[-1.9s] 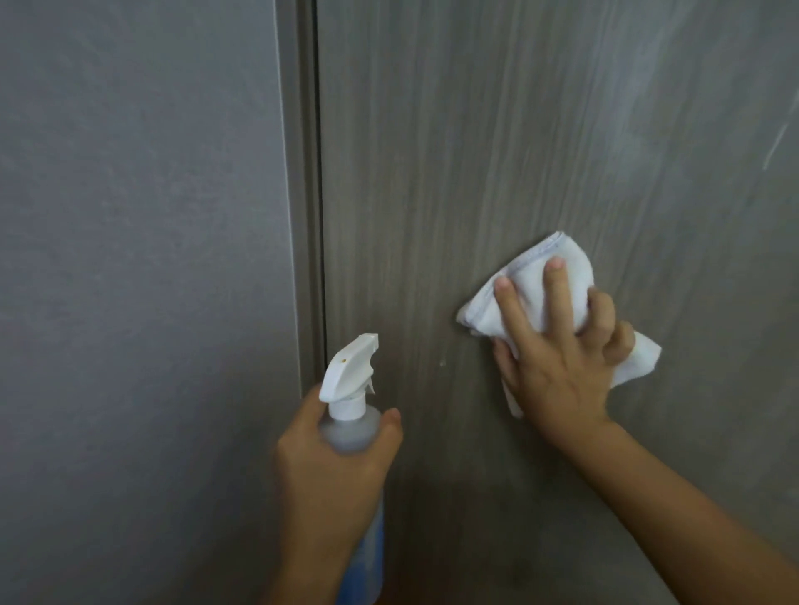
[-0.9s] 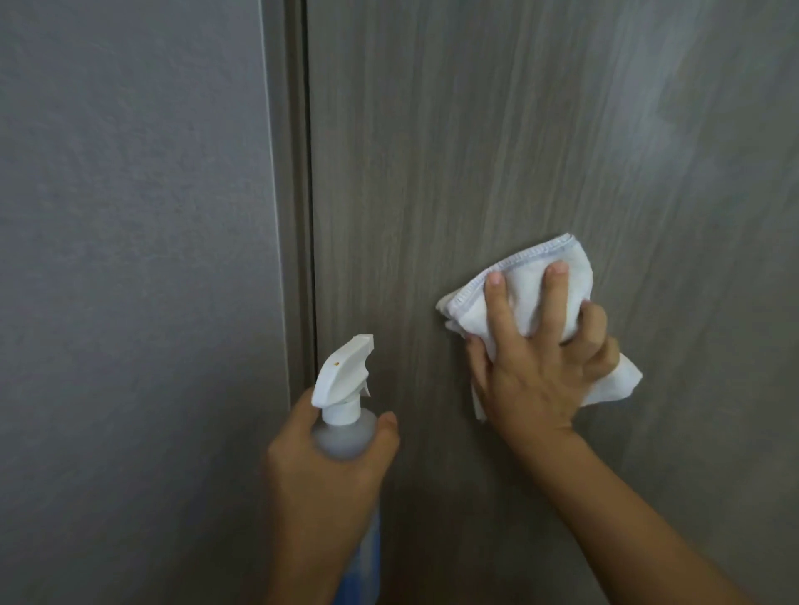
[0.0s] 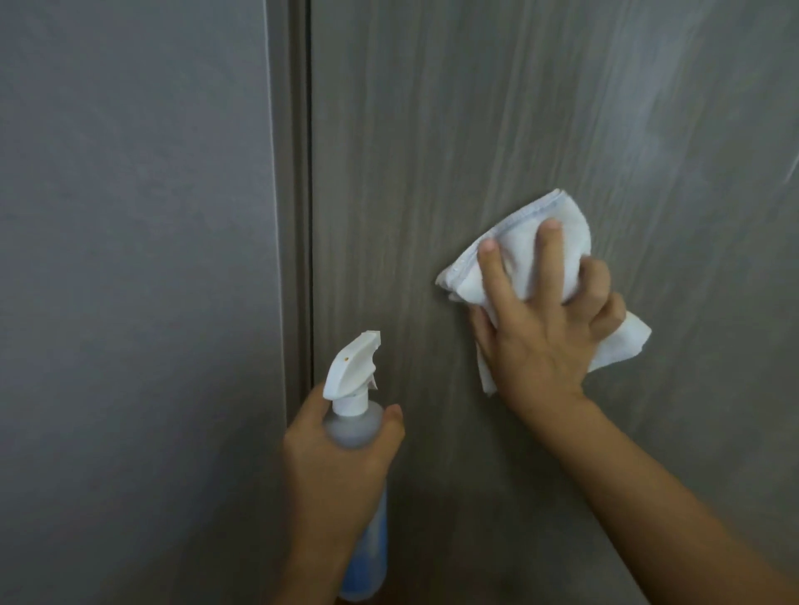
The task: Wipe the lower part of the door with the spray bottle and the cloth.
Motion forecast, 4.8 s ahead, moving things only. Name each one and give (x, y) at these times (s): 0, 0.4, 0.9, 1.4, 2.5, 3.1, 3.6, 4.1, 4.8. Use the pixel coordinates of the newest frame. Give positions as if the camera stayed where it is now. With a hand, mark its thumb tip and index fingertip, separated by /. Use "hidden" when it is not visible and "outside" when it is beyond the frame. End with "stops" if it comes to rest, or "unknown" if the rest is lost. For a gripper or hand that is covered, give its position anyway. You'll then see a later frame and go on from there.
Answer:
spray bottle with white trigger and blue label: (355, 432) (316, 427) (272, 439) (289, 431) (394, 456) (568, 451) (787, 446) outside outside
white folded cloth: (534, 281) (419, 358) (386, 275) (401, 381) (560, 380) (740, 262) outside outside outside
left hand: (396, 408)/(375, 397) (358, 402)/(332, 390) (314, 405)/(275, 377) (331, 398)/(289, 372) (436, 436)/(411, 404) unknown
right hand: (488, 283)/(506, 240) (401, 386)/(372, 352) (371, 304)/(345, 261) (405, 412)/(357, 377) (518, 398)/(515, 353) (675, 263)/(716, 201) outside outside outside

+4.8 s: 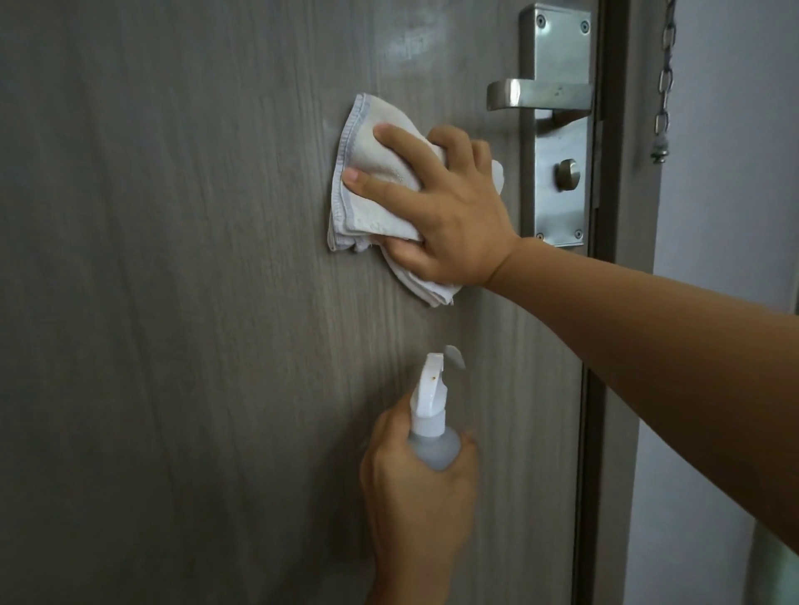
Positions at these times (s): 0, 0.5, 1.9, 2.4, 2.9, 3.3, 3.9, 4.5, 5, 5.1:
spray bottle with white trigger and blue label: (434, 450) (443, 460) (402, 543) (375, 567) (384, 557) (361, 515) (345, 485) (374, 501) (314, 542) (311, 550)
white folded cloth: (403, 196) (402, 197) (405, 196) (404, 197) (403, 198) (403, 198) (494, 332) (522, 335) (403, 396) (380, 437)
left hand: (473, 439)/(442, 402) (495, 453)/(474, 418) (449, 519)/(419, 483) (426, 536)/(389, 511) (438, 525)/(402, 507) (406, 430)/(375, 432) (397, 388)/(374, 392) (419, 401)/(392, 390) (358, 428)/(335, 411) (345, 434)/(324, 410)
right hand: (382, 221)/(360, 158) (382, 221)/(361, 159) (383, 218)/(362, 155) (377, 222)/(358, 157) (373, 225)/(359, 157) (374, 226)/(359, 160) (461, 353)/(468, 299) (484, 345)/(502, 294) (360, 427)/(374, 369) (326, 473)/(331, 416)

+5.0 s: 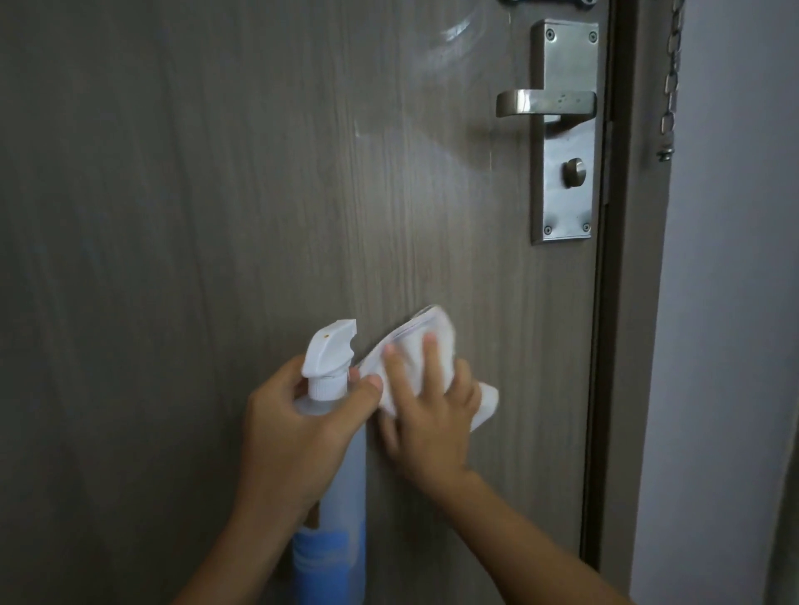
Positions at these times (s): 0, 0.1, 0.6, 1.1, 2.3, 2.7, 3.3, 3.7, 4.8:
spray bottle with white trigger and blue label: (341, 464) (338, 471) (304, 418) (323, 339) (290, 250) (280, 257) (288, 245) (315, 323) (399, 445)
white folded cloth: (419, 371) (399, 406) (491, 330) (445, 311) (471, 179) (473, 144) (473, 122) (450, 195) (488, 348)
left hand: (377, 381)/(359, 368) (367, 386)/(350, 366) (351, 386)/(334, 371) (367, 301)/(349, 293) (359, 207)/(327, 196) (343, 203)/(319, 195) (361, 196)/(339, 188) (366, 227)/(339, 239) (421, 370)/(406, 363)
right hand: (381, 396)/(395, 346) (352, 435)/(357, 385) (456, 318)/(486, 283) (418, 336)/(412, 282) (439, 185)/(468, 126) (438, 143)/(481, 88) (426, 104)/(474, 57) (416, 217)/(432, 154) (450, 372)/(470, 325)

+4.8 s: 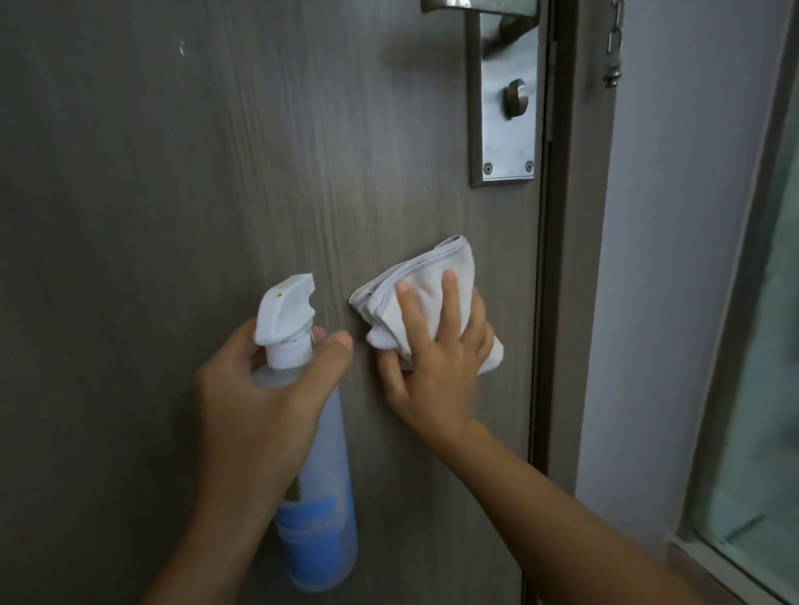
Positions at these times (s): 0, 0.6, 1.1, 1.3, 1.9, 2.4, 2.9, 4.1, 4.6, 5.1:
spray bottle with white trigger and blue label: (312, 430) (95, 568) outside outside outside outside outside outside outside outside
white folded cloth: (426, 308) (459, 317) (121, 399) (64, 380) outside outside outside outside (81, 576) (139, 409)
left hand: (338, 336)/(319, 329) (151, 455)/(109, 442) outside outside outside outside outside outside outside outside
right hand: (386, 338)/(405, 283) (420, 325)/(455, 278) (39, 440)/(85, 356) (45, 405)/outside outside outside outside outside outside (114, 449)/(89, 391)

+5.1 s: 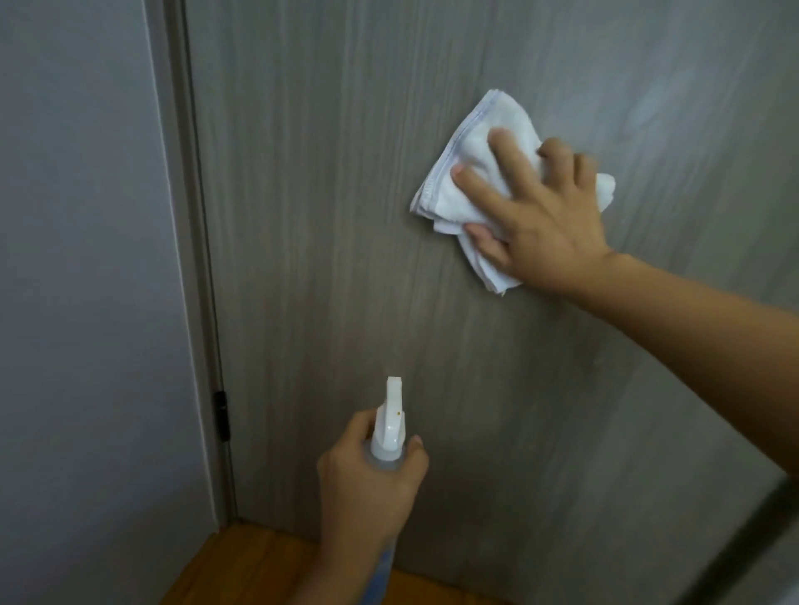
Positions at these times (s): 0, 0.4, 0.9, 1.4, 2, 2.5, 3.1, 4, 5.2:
spray bottle with white trigger and blue label: (386, 463) (463, 471) (557, 484) (638, 478) (568, 474) (539, 463) (542, 456) (562, 454) (405, 483)
white folded cloth: (499, 187) (498, 186) (569, 192) (723, 212) (761, 256) (643, 355) (739, 342) (679, 341) (513, 346)
left hand: (424, 443)/(402, 422) (504, 457)/(481, 446) (618, 477)/(576, 455) (697, 468)/(667, 457) (630, 465)/(588, 426) (596, 444)/(558, 415) (592, 438)/(563, 402) (612, 421)/(580, 394) (447, 449)/(419, 422)
right hand: (473, 211)/(474, 161) (471, 214)/(472, 166) (544, 221)/(540, 170) (688, 235)/(701, 177) (707, 279)/(745, 232) (596, 367)/(622, 333) (692, 346)/(735, 309) (646, 352)/(669, 313) (488, 355)/(497, 324)

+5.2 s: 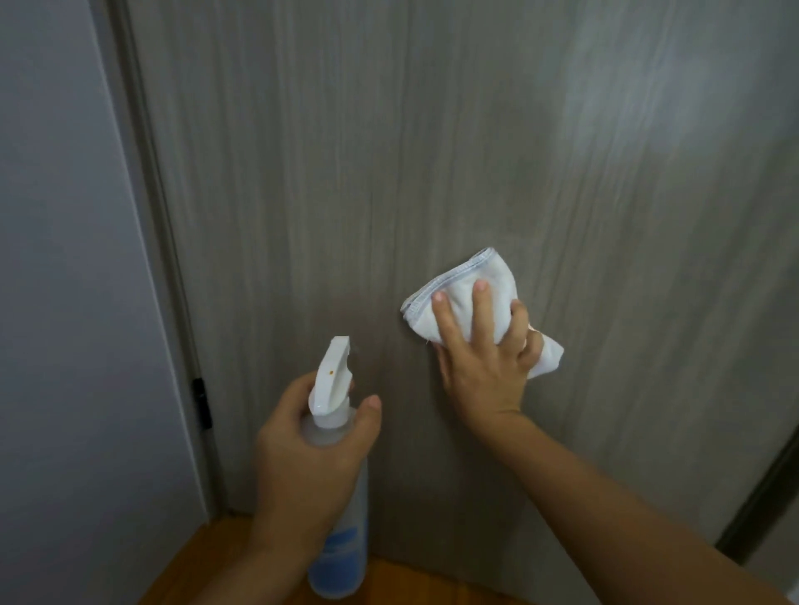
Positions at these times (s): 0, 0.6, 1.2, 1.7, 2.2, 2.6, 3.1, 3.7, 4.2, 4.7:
spray bottle with white trigger and blue label: (331, 439) (236, 450) (226, 452) (242, 468) (224, 457) (192, 472) (150, 484) (132, 504) (147, 495) (146, 492)
white folded cloth: (474, 312) (343, 344) (360, 288) (364, 390) (376, 303) (305, 279) (216, 323) (238, 379) (280, 439) (294, 365)
left hand: (376, 404)/(351, 379) (285, 414)/(257, 386) (278, 412)/(248, 393) (298, 433)/(260, 395) (275, 428)/(239, 412) (239, 446)/(206, 427) (197, 458)/(162, 440) (179, 473)/(147, 454) (194, 466)/(165, 443) (194, 465)/(159, 440)
right hand: (451, 324)/(455, 289) (339, 376)/(302, 347) (340, 329)/(327, 282) (374, 427)/(332, 412) (353, 332)/(342, 289) (278, 306)/(269, 262) (197, 360)/(182, 321) (245, 406)/(211, 381) (293, 462)/(256, 455) (284, 388)/(271, 346)

